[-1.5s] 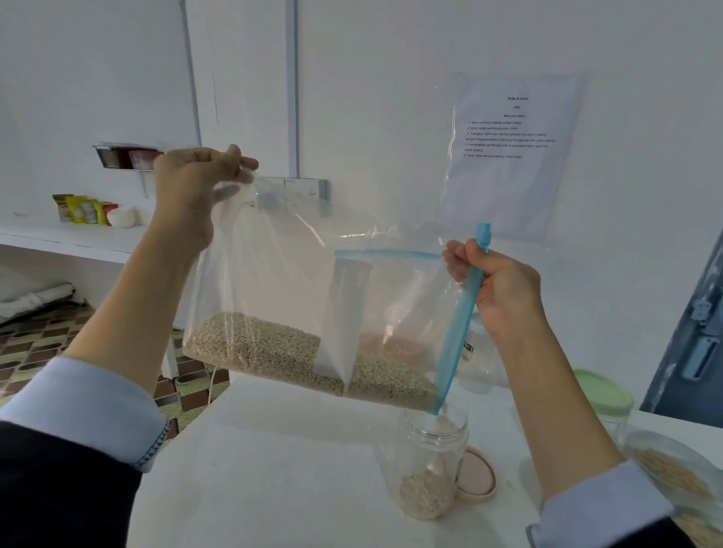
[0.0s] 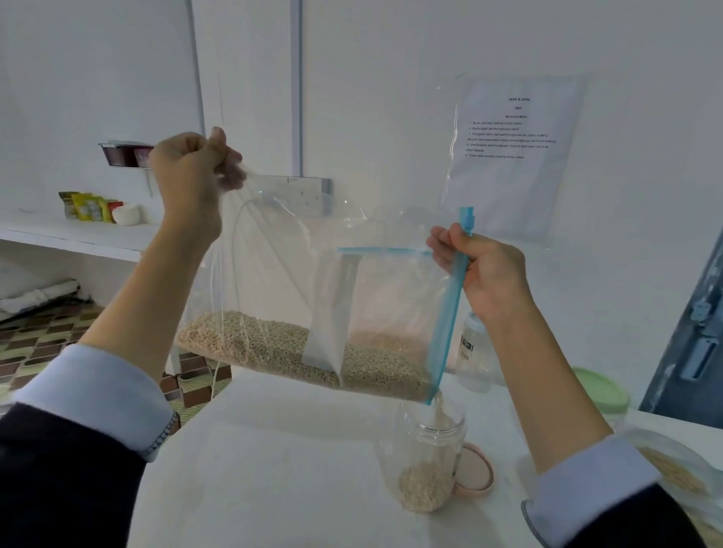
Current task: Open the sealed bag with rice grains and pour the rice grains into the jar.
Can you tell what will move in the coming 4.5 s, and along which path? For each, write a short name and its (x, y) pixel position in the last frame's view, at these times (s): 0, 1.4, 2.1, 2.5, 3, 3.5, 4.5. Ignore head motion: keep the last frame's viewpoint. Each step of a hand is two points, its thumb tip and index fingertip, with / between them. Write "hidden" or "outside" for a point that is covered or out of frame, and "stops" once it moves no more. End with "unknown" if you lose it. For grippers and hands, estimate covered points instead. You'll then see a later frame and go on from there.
left hand: (221, 133)/(221, 160) (221, 142)/(212, 158) (205, 144)/(216, 165) (208, 136)/(228, 158) (201, 144)/(225, 152) (201, 142)/(224, 149) (203, 129)/(224, 143)

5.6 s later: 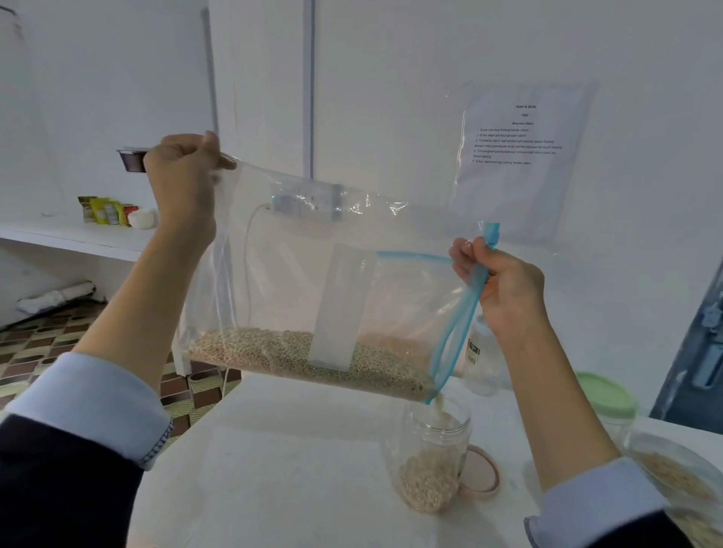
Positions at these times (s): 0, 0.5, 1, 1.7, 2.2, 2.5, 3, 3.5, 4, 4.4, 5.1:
left hand: (212, 134)/(221, 145) (205, 125)/(216, 140) (207, 127)/(216, 143) (226, 132)/(234, 147) (224, 137)/(233, 152) (219, 140)/(226, 155) (222, 142)/(229, 158) (233, 137)/(248, 160) (220, 141)/(243, 175) (230, 142)/(245, 175) (231, 130)/(246, 173)
right hand: (468, 242)/(464, 247) (459, 241)/(453, 246) (459, 241)/(454, 248) (465, 248)/(458, 255) (466, 248)/(461, 256) (461, 250)/(456, 259) (462, 249)/(457, 257) (471, 252)/(466, 257) stops

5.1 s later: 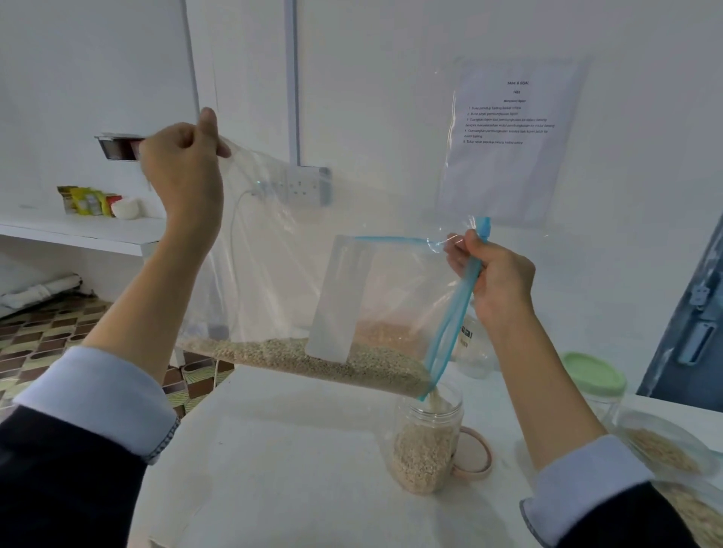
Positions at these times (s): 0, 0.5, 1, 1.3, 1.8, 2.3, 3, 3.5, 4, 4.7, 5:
clear zip bag with blue seal and white label: (323, 281) (322, 286) (313, 278) (317, 276) (330, 282) (331, 281) (332, 281) (332, 293) (336, 290) (337, 289) (337, 284)
left hand: (205, 106)/(224, 152) (204, 108)/(219, 155) (181, 107)/(203, 153) (190, 104)/(209, 152) (213, 113)/(226, 158) (206, 113)/(221, 159) (216, 115)/(231, 160) (229, 124)/(240, 168) (225, 132)/(235, 176) (230, 129)/(240, 173) (223, 121)/(234, 168)

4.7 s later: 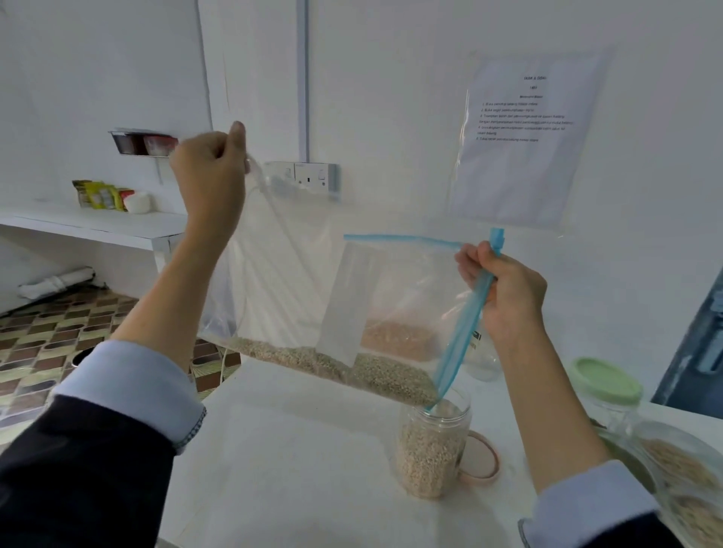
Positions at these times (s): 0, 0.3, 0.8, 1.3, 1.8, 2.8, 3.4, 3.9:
clear zip bag with blue seal and white label: (343, 288) (344, 283) (351, 281) (356, 275) (352, 274) (355, 283) (358, 280) (361, 280)
left hand: (237, 123)/(247, 169) (230, 115)/(241, 163) (249, 112)/(256, 162) (251, 106)/(258, 155) (245, 104)/(255, 155) (257, 104)/(262, 156) (264, 101)/(269, 152) (286, 120)/(283, 155)
right hand: (472, 245)/(469, 250) (474, 241)/(472, 246) (478, 236)/(477, 240) (480, 238)/(478, 242) (481, 237)/(479, 241) (485, 248)/(483, 253) (493, 247)/(491, 252) (497, 252)/(493, 257)

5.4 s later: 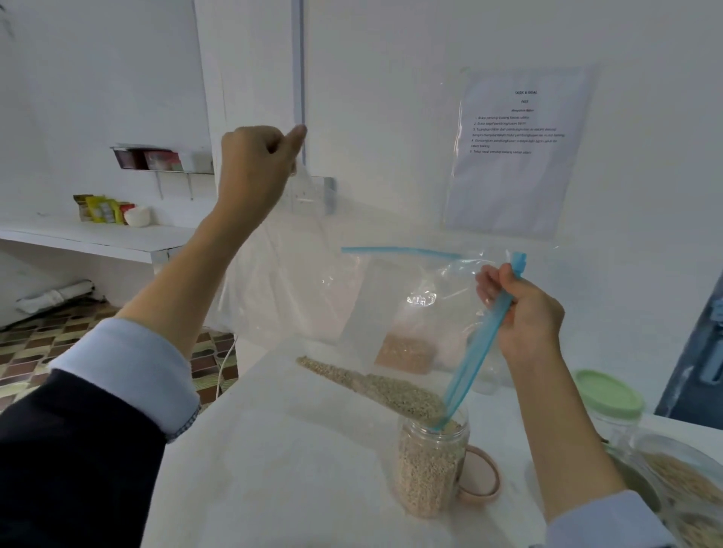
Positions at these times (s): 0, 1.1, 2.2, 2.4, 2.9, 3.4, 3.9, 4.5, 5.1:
clear zip bag with blue seal and white label: (361, 299) (359, 299) (361, 299) (361, 294) (363, 292) (370, 289) (372, 286) (373, 279) (370, 284)
left hand: (291, 120)/(281, 168) (298, 120)/(291, 159) (274, 243)/(271, 253) (253, 212)/(264, 236) (257, 194)/(271, 226) (272, 182)/(282, 216) (279, 173)/(287, 206) (281, 156)/(289, 189) (286, 162)/(294, 199)
right hand: (495, 266)/(493, 271) (496, 272)/(492, 277) (491, 275)/(485, 279) (492, 269)/(488, 274) (499, 271)/(495, 276) (508, 274)/(504, 280) (508, 273)/(505, 279) (511, 275)/(508, 279) (512, 278)/(508, 284)

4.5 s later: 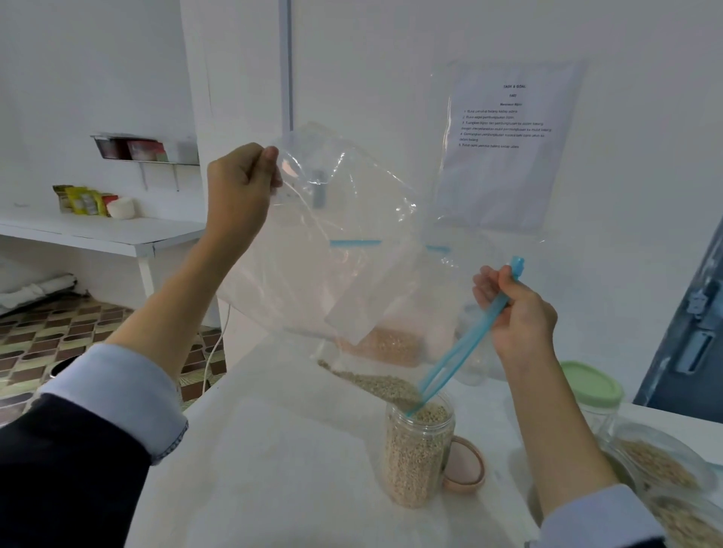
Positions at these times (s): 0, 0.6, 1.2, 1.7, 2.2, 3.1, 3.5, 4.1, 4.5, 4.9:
clear zip bag with blue seal and white label: (360, 271) (357, 276) (359, 270) (363, 265) (373, 272) (383, 270) (387, 267) (397, 267) (406, 270) (415, 272)
left hand: (265, 145)/(274, 180) (271, 152)/(280, 190) (273, 146)/(281, 185) (283, 134)/(290, 173) (301, 133)/(304, 172) (311, 127)/(315, 165) (322, 122)/(322, 162) (359, 111)/(346, 153) (389, 118)/(365, 155) (399, 113)/(376, 145)
right hand: (498, 268)/(494, 272) (498, 271)/(494, 277) (502, 269)/(498, 275) (507, 272)/(500, 277) (515, 277)/(508, 280) (521, 283)/(511, 286) (523, 282)/(513, 285) (524, 286)/(518, 288) (522, 294)/(520, 296) (526, 297)/(522, 298)

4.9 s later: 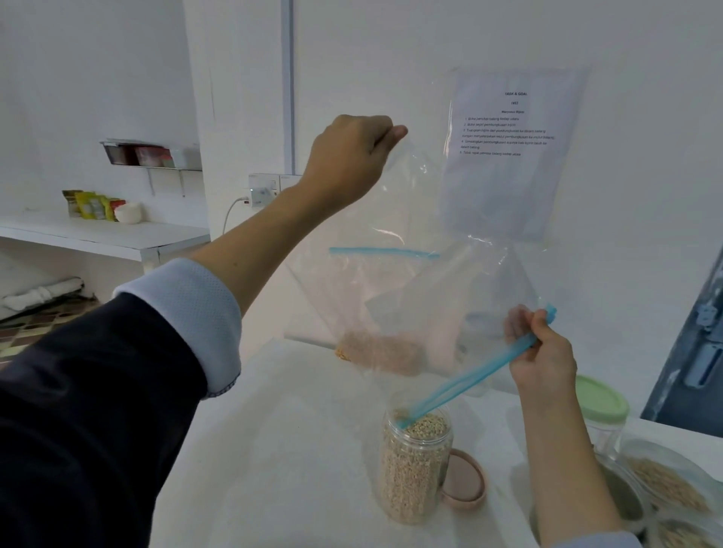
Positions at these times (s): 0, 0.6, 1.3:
left hand: (395, 122)/(371, 154) (412, 125)/(386, 157) (414, 152)/(425, 144)
right hand: (527, 308)/(523, 309) (529, 316)/(524, 317) (535, 327)/(535, 327)

